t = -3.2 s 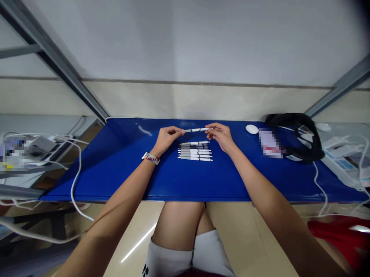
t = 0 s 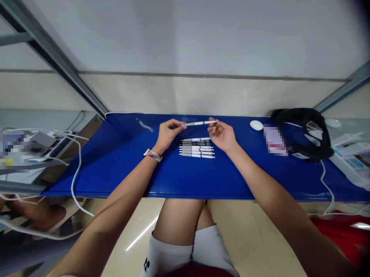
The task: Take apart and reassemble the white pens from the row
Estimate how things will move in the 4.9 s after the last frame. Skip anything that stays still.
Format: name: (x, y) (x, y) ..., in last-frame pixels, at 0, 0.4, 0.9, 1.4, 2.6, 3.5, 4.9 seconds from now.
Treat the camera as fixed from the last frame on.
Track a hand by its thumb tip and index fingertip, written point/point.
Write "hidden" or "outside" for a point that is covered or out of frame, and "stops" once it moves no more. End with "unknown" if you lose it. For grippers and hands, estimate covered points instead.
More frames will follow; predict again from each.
white pen with grey grip: (198, 123) (199, 123) (200, 123) (199, 123) (198, 123) (198, 123) (196, 132)
right hand: (215, 118)/(210, 119) (215, 116)/(210, 119) (215, 116)/(213, 118) (215, 119)/(213, 117) (214, 119)/(212, 116) (214, 119)/(213, 118) (206, 130)/(206, 130)

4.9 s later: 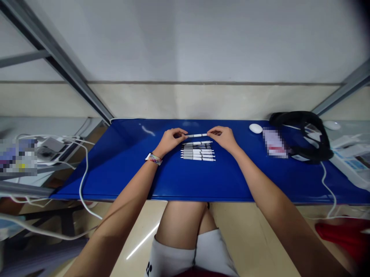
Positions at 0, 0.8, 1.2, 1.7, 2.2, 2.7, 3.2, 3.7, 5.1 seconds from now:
white pen with grey grip: (198, 135) (199, 141) (198, 141) (199, 140) (198, 141) (199, 142) (196, 147) stops
white pen with grey grip: (198, 159) (198, 159) (198, 159) (200, 160) (199, 160) (200, 161) (198, 167) (196, 167) (198, 127)
row of white and dark pens: (198, 151) (198, 151) (198, 151) (199, 151) (199, 151) (199, 152) (197, 159) stops
left hand: (188, 137)/(188, 135) (187, 140)/(188, 142) (188, 136)/(190, 137) (191, 132)/(194, 136) (192, 132)/(196, 138) (191, 133)/(196, 140) (190, 140)/(195, 147) (184, 138)/(189, 143) (192, 127)/(192, 128)
right hand: (207, 133)/(207, 134) (209, 139)/(208, 140) (209, 136)/(207, 139) (206, 134)/(202, 133) (205, 136)/(201, 136) (205, 137)/(201, 139) (202, 144)/(198, 146) (201, 162)/(197, 162) (203, 128)/(204, 124)

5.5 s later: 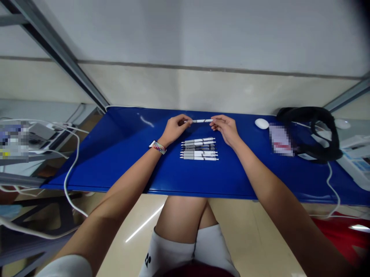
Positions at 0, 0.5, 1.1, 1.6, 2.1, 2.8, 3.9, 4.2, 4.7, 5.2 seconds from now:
left hand: (193, 122)/(193, 123) (190, 120)/(189, 123) (192, 121)/(190, 121) (189, 118)/(189, 119) (188, 117)/(186, 122) (183, 116)/(183, 117) (181, 111)/(181, 121) (180, 111)/(180, 121) (179, 110)/(179, 123) (179, 110)/(179, 124)
right hand: (212, 120)/(212, 119) (212, 120)/(212, 119) (211, 121)/(211, 118) (212, 120)/(212, 118) (213, 118)/(213, 117) (217, 116)/(217, 116) (225, 115)/(226, 115) stops

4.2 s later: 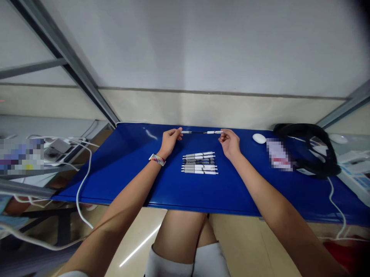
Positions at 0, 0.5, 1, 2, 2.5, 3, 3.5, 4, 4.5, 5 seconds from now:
left hand: (182, 127)/(182, 136) (181, 127)/(181, 138) (181, 127)/(181, 139) (188, 130)/(186, 144) (186, 130)/(182, 145) (185, 129)/(182, 142) (189, 135)/(187, 131) (188, 134)/(189, 131) (189, 137)/(189, 128) (190, 137)/(190, 135)
right hand: (223, 130)/(224, 131) (224, 131)/(225, 131) (224, 131)/(224, 131) (213, 135)/(212, 134) (210, 138)/(211, 134) (208, 139)/(208, 136) (210, 136)/(209, 135) stops

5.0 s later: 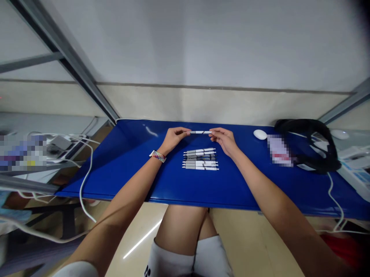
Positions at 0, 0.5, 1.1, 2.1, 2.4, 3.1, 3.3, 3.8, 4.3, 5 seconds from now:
right hand: (211, 133)/(211, 131) (216, 130)/(211, 127) (218, 127)/(215, 126) (222, 122)/(216, 125) (220, 122)/(217, 125) (219, 128)/(216, 124) stops

